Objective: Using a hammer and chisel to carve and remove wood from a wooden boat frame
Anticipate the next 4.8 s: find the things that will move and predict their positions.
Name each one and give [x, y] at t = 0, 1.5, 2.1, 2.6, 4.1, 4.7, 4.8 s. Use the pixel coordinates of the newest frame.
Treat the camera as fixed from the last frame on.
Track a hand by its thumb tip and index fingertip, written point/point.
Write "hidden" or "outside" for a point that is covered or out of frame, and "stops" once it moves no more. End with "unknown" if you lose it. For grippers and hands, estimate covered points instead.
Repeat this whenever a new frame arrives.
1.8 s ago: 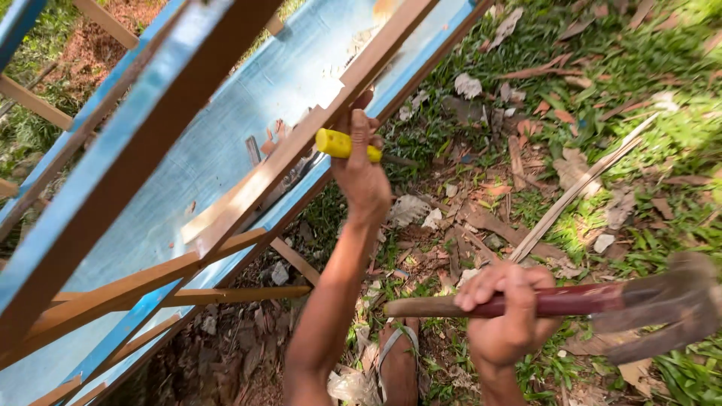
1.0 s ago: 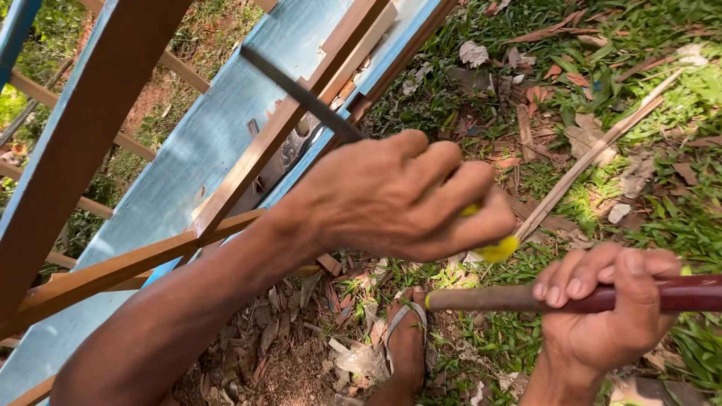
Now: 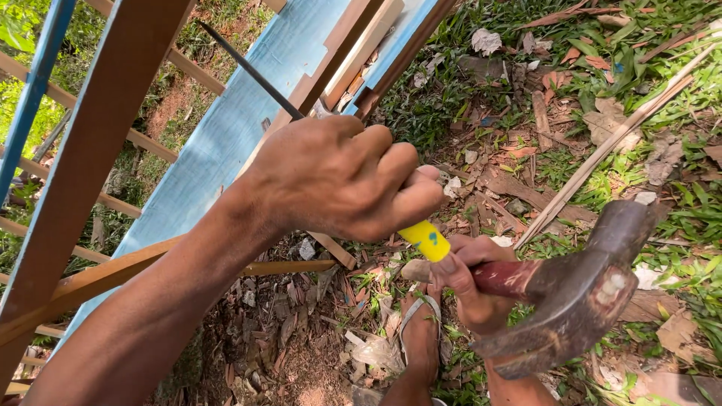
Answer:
yellow-handled chisel: [361, 178] [312, 195] [299, 180] [267, 136] [438, 55] [441, 63] [443, 57]
claw hammer with red wooden handle: [530, 282] [418, 312] [415, 339] [373, 206] [560, 282] [539, 214] [641, 241]
left hand: [427, 160]/[394, 184] [384, 191]/[343, 194] [363, 173]/[317, 174] [340, 120]/[303, 137] [506, 20]/[479, 54] [528, 37]/[491, 30] [519, 19]/[489, 20]
right hand: [448, 262]/[453, 273] [406, 240]/[413, 269] [398, 256]/[404, 272] [392, 223]/[399, 232] [473, 240]/[476, 258] [474, 196]/[479, 220] [531, 217]/[532, 240]

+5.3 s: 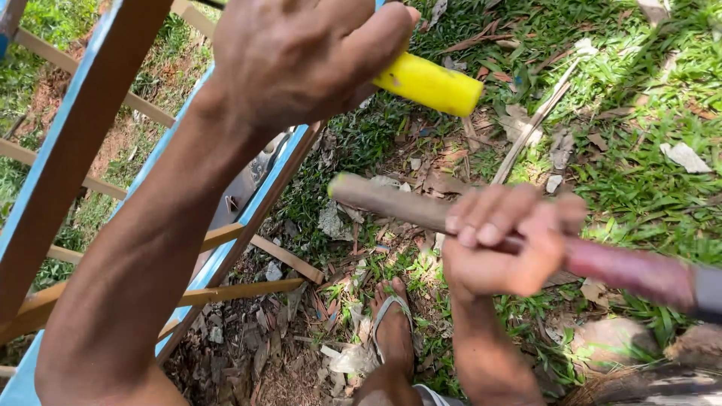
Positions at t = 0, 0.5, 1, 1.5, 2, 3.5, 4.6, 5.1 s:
yellow-handled chisel: [361, 62] [354, 92] [343, 107] [341, 103] [339, 87] [333, 121] [320, 71] [348, 146]
claw hammer with red wooden handle: [575, 255] [488, 195] [504, 206] [504, 208] [470, 188] [501, 206] [405, 184] [543, 230]
left hand: [399, 21]/[382, 24] [390, 88]/[394, 80] [412, 81]/[395, 85] [423, 81]/[382, 81] [368, 58]/[378, 49] [396, 107]/[375, 104] [369, 70]/[369, 57] [415, 166]/[380, 143]
right hand: [523, 209]/[517, 220] [423, 192]/[432, 210] [433, 207]/[439, 221] [441, 208]/[445, 222] [429, 181]/[431, 189] [424, 218]/[431, 228] [405, 235]/[398, 216] [459, 213]/[461, 229]

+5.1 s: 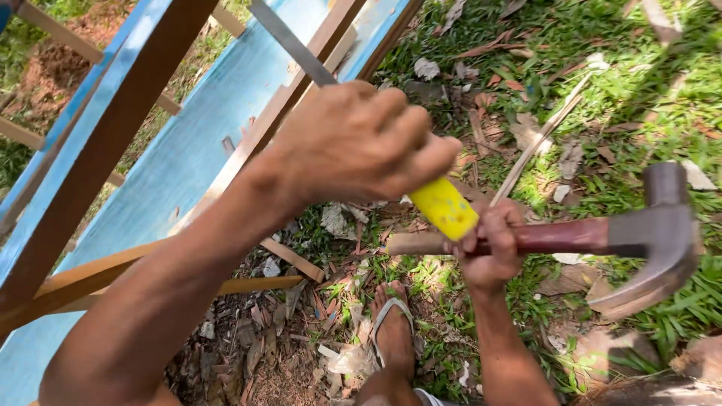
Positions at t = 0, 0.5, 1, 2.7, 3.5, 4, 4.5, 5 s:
yellow-handled chisel: [384, 141] [380, 124] [378, 100] hidden hidden hidden [316, 68] [292, 69]
claw hammer with red wooden handle: [570, 237] [532, 221] [566, 265] hidden hidden hidden hidden [622, 256]
left hand: [450, 165]/[418, 140] [446, 108]/[442, 95] [417, 75]/[431, 54] unknown
right hand: [483, 217]/[483, 232] [461, 218]/[464, 236] [474, 209]/[487, 227] unknown

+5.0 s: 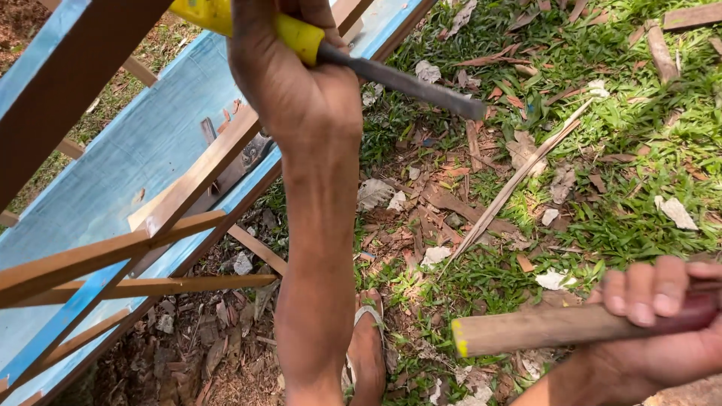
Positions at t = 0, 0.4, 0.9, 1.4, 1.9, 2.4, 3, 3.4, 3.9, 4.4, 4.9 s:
yellow-handled chisel: [310, 45] [313, 70] [450, 169] [395, 104] [449, 119] [402, 95] [423, 103] [428, 86] [386, 79] [407, 106] [414, 100]
claw hammer with red wooden handle: [666, 316] [611, 245] [615, 292] [618, 294] [586, 274] [572, 267] [554, 255] [495, 226] [490, 250] [525, 255] [525, 252]
left hand: outside outside [510, 169]/[504, 175] [487, 115]/[468, 94] [527, 121]/[496, 121] [470, 94]/[434, 104] [505, 88]/[464, 97] [484, 59]/[472, 72] [466, 71]/[428, 69] [491, 111]/[450, 118] [496, 97]/[455, 104]
right hand: [721, 288]/[697, 278] [598, 237]/[582, 225] [663, 288]/[616, 265] [662, 286]/[610, 265] [548, 261]/[548, 275] [537, 263]/[524, 279] [488, 255]/[487, 261] [430, 214]/[432, 235] [416, 220]/[419, 243] [446, 234]/[450, 248] [447, 235]/[450, 249]

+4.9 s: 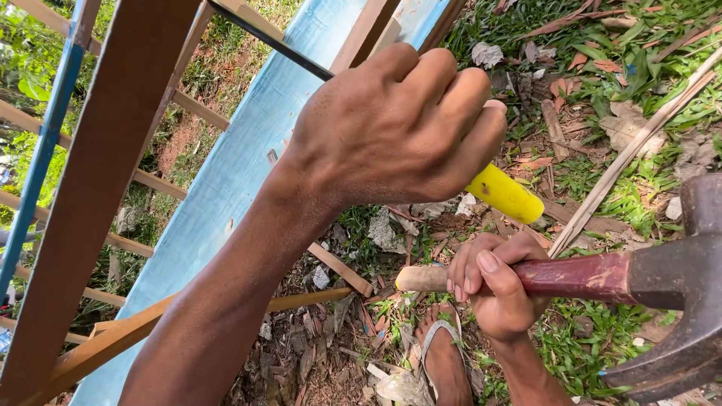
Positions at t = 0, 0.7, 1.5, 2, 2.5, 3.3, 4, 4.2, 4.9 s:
yellow-handled chisel: [406, 130] [397, 167] [367, 106] [421, 123] [401, 120] [405, 119] [402, 119] [403, 121] [408, 121]
claw hammer with red wooden handle: [587, 277] [551, 308] [471, 208] [547, 272] [550, 265] [541, 266] [546, 265] [546, 265] [556, 272]
left hand: [500, 111]/[456, 124] [503, 153]/[436, 163] [415, 72]/[408, 60] [524, 122]/[481, 120] [513, 101]/[468, 112] [519, 101]/[473, 115] [519, 100]/[470, 117] [519, 102]/[469, 117] [528, 95]/[466, 124]
right hand: [485, 260]/[491, 275] [436, 246]/[442, 267] [433, 218]/[428, 222] [453, 253]/[463, 268] [454, 252]/[463, 269] [452, 254]/[459, 271] [455, 253]/[463, 269] stops

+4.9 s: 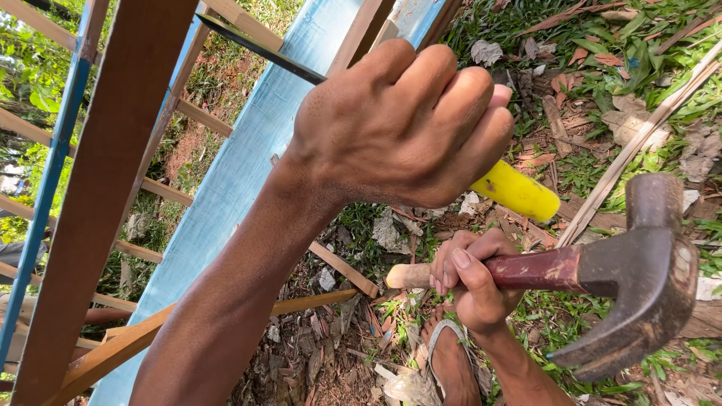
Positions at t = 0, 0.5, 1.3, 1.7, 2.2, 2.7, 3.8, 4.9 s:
yellow-handled chisel: [400, 126] [405, 131] [387, 110] [423, 170] [393, 168] [393, 161] [393, 128] [389, 165]
claw hammer with red wooden handle: [558, 271] [560, 275] [487, 290] [564, 273] [560, 278] [563, 285] [579, 314] [670, 352]
left hand: [518, 97]/[459, 127] [519, 86]/[458, 120] [455, 76]/[437, 82] [535, 156]/[475, 185] [526, 138]/[430, 187] [526, 124]/[430, 174] [489, 108]/[454, 108] [500, 120]/[502, 107]
right hand: [460, 255]/[467, 270] [459, 256]/[472, 267] [414, 267]/[426, 288] [470, 259]/[467, 285] [459, 268]/[460, 297] [463, 271]/[467, 298] [466, 271]/[474, 293] [524, 310]/[528, 316]

